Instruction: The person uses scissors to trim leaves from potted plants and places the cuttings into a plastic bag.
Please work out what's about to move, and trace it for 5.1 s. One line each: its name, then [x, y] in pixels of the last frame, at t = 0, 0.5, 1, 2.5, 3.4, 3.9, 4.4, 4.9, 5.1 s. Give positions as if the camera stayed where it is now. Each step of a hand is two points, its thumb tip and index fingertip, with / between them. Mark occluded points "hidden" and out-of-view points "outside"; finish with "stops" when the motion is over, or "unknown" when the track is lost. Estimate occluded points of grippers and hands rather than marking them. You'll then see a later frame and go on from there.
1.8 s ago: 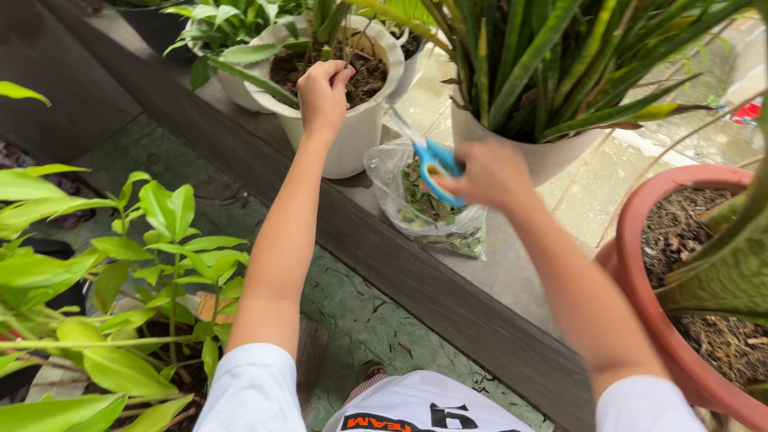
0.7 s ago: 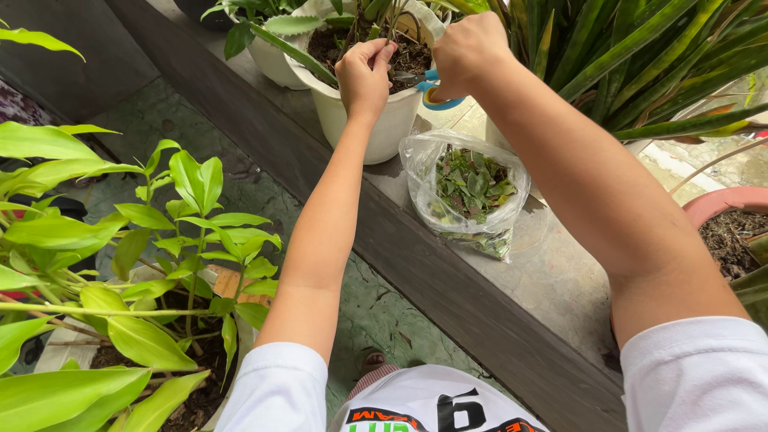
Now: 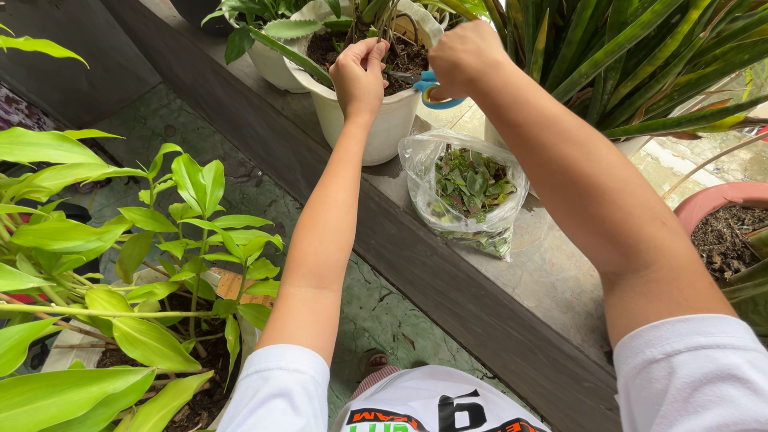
blue-handled scissors: [426, 86] [470, 130] [500, 259] [514, 295] [516, 252] [505, 245] [504, 252] [508, 247] [497, 264]
speckled green and pink caladium leaf with stem: hidden [437, 30] [510, 136] [447, 168] [433, 181] stops
left hand: [384, 41]/[382, 41] [381, 68]/[381, 62] [391, 216]/[391, 213] [441, 184]/[447, 183] [434, 195]/[439, 182] [431, 194]/[441, 185] [422, 191]/[429, 183] [428, 186]/[434, 183] [430, 187]/[437, 179]
right hand: [435, 107]/[466, 80] [477, 158]/[518, 162] [508, 294]/[499, 291] [552, 335]/[491, 330] [540, 272]/[505, 297] [529, 262]/[494, 287] [526, 274]/[502, 296] [531, 268]/[494, 292] [526, 286]/[485, 308]

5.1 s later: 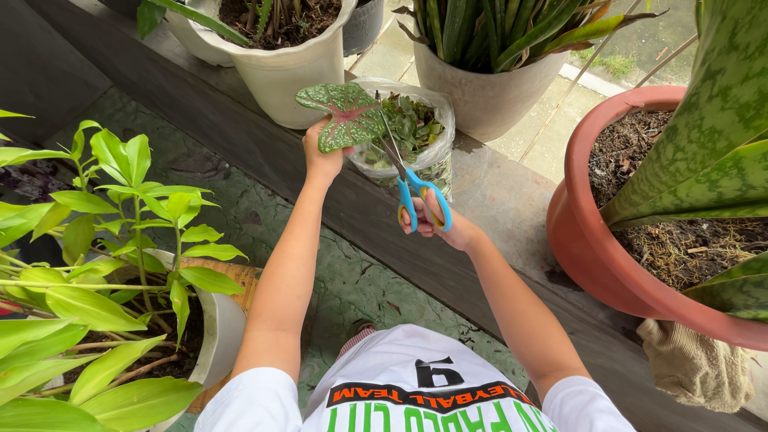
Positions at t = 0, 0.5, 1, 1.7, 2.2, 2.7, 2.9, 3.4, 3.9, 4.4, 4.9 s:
blue-handled scissors: [406, 175] [404, 152] [412, 152] [413, 155] [415, 168] [407, 158] [408, 156] [408, 153] [406, 146] [387, 173] [376, 165]
speckled green and pink caladium leaf with stem: [343, 114] [345, 111] [341, 113] [349, 117] [333, 100] [349, 104] [349, 105] [361, 109] [353, 109] [337, 93] [340, 99]
left hand: [341, 123]/[348, 115] [341, 126]/[349, 111] [335, 131]/[342, 122] [342, 139]/[349, 133] [331, 119]/[332, 111] [346, 119]/[352, 104] [345, 123]/[351, 107] [353, 121]/[359, 119] [349, 122]/[355, 118] [338, 112]/[344, 104] [340, 118]/[345, 114]
right hand: [432, 187]/[408, 222] [416, 162]/[413, 194] [432, 160]/[421, 196] [438, 158]/[418, 200] [442, 177]/[415, 214] [427, 171]/[418, 201] [426, 171]/[421, 201] [432, 157]/[409, 198] [418, 153]/[415, 182] [416, 183]/[406, 215] [394, 179]/[399, 205]

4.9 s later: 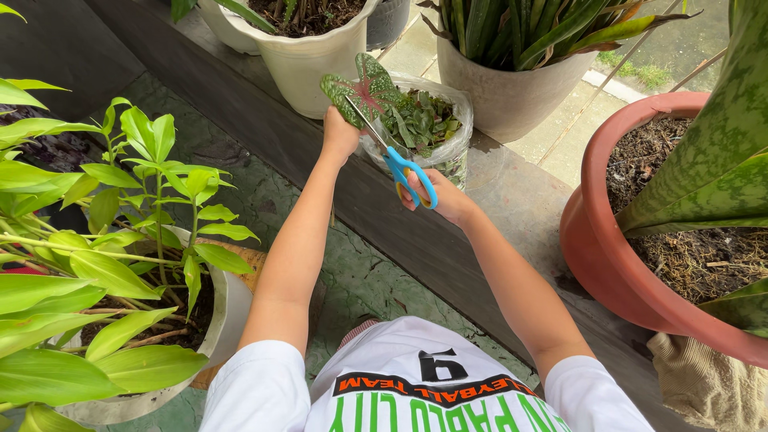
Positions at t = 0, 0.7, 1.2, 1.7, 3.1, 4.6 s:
blue-handled scissors: [392, 157] [408, 151] [407, 147] [424, 162] [422, 144] [428, 153]
left hand: [360, 112]/[365, 107] [361, 103]/[369, 97] [366, 105]/[373, 97] [360, 103]/[366, 97] [368, 105]/[377, 99] [364, 98]/[371, 92]
right hand: [408, 172]/[412, 199] [436, 161]/[425, 195] [429, 161]/[428, 189] [455, 173]/[436, 208] [440, 158]/[442, 186] [457, 163]/[440, 199]

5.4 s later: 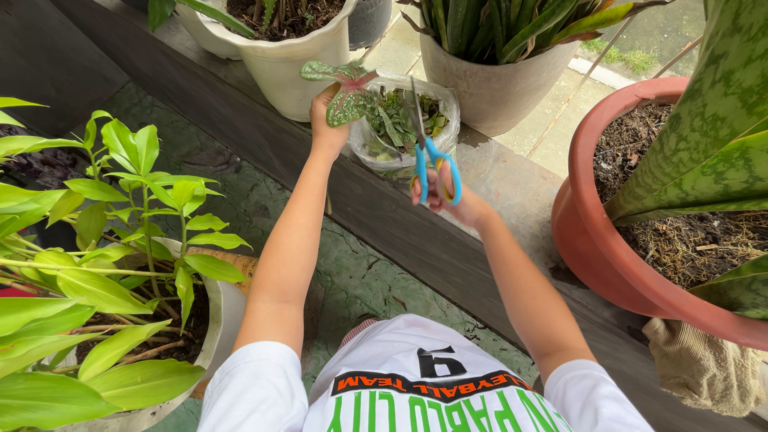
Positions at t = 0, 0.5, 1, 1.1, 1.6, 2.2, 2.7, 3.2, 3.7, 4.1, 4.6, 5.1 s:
blue-handled scissors: [424, 144] [396, 164] [399, 151] [401, 150] [408, 153] [414, 150] [413, 150] [412, 156] [401, 142] [405, 172] [409, 165] [412, 149]
speckled green and pink caladium leaf with stem: [347, 88] [349, 75] [356, 82] [354, 83] [359, 88] [370, 102] [367, 111] [353, 102] [357, 110] [348, 81] [353, 79] [363, 89]
left hand: [356, 105]/[356, 92] [361, 95]/[357, 82] [366, 101]/[365, 85] [366, 100]/[360, 87] [367, 111]/[360, 93] [366, 120]/[369, 98] [366, 126]/[370, 108] [354, 120]/[351, 113] [358, 126]/[358, 118] [356, 96]/[356, 80] [361, 91]/[362, 80] [366, 100]/[369, 90]
right hand: [451, 161]/[421, 193] [428, 179]/[393, 210] [429, 164]/[401, 198] [428, 166]/[405, 198] [421, 171]/[418, 198] [435, 167]/[417, 196] [429, 165]/[422, 193] [440, 164]/[416, 202] [417, 153]/[407, 184] [436, 188]/[408, 219] [443, 178]/[412, 210] [445, 163]/[416, 197]

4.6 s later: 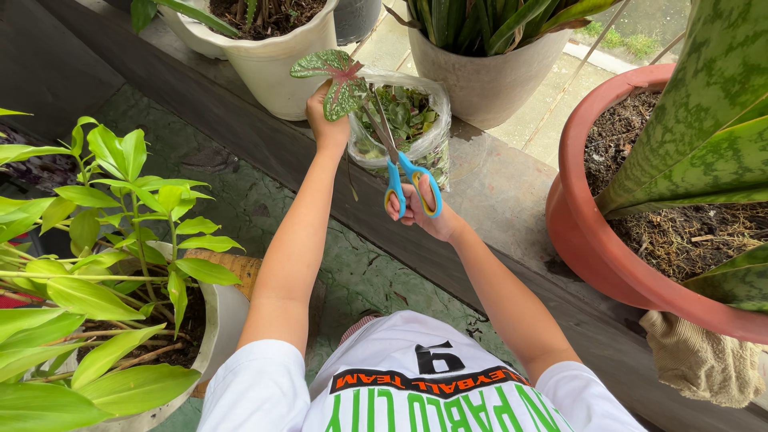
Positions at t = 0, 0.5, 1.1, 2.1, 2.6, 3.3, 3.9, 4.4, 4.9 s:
blue-handled scissors: [396, 162] [398, 145] [398, 150] [399, 137] [392, 166] [392, 154] [396, 149] [399, 141] [402, 144]
speckled green and pink caladium leaf with stem: [338, 77] [349, 87] [351, 94] [358, 102] [344, 89] [350, 89] [357, 92] [364, 101] [360, 92]
left hand: [346, 89]/[347, 78] [353, 98]/[355, 88] [354, 103]/[355, 94] [359, 120]/[366, 115] [353, 104]/[350, 92] [358, 104]/[357, 96] [361, 110]/[364, 94] [366, 116]/[373, 104] [364, 107]/[371, 114]
right hand: [429, 174]/[401, 207] [431, 158]/[404, 194] [411, 166]/[410, 191] [410, 153]/[405, 181] [422, 180]/[396, 215] [416, 168]/[402, 199] [409, 163]/[400, 194] [415, 152]/[406, 185] [424, 156]/[405, 190]

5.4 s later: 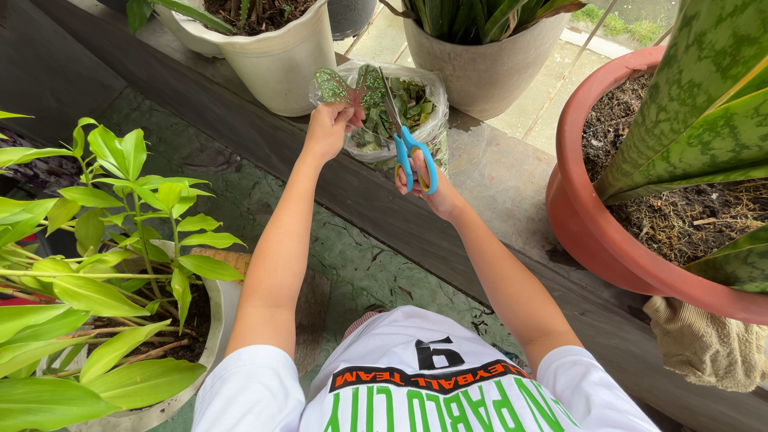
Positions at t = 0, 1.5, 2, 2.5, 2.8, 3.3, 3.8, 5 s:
blue-handled scissors: [401, 136] [395, 140] [396, 140] [389, 149] [391, 141] [422, 144] [416, 133] [428, 150]
speckled green and pink caladium leaf with stem: [353, 92] [350, 92] [349, 90] [347, 88] [347, 91] [341, 54] [363, 62] [345, 69]
left hand: [351, 109]/[361, 117] [350, 108]/[357, 117] [348, 106]/[356, 111] [352, 103]/[360, 108] [357, 108]/[361, 116] [335, 68]/[344, 79] [354, 78]/[360, 86] [344, 93]/[345, 99]
right hand: [421, 149]/[407, 182] [418, 151]/[400, 187] [419, 155]/[400, 190] [412, 162]/[395, 195] [405, 158]/[402, 186] [442, 170]/[435, 184] [427, 164]/[434, 170] [443, 179]/[449, 181]

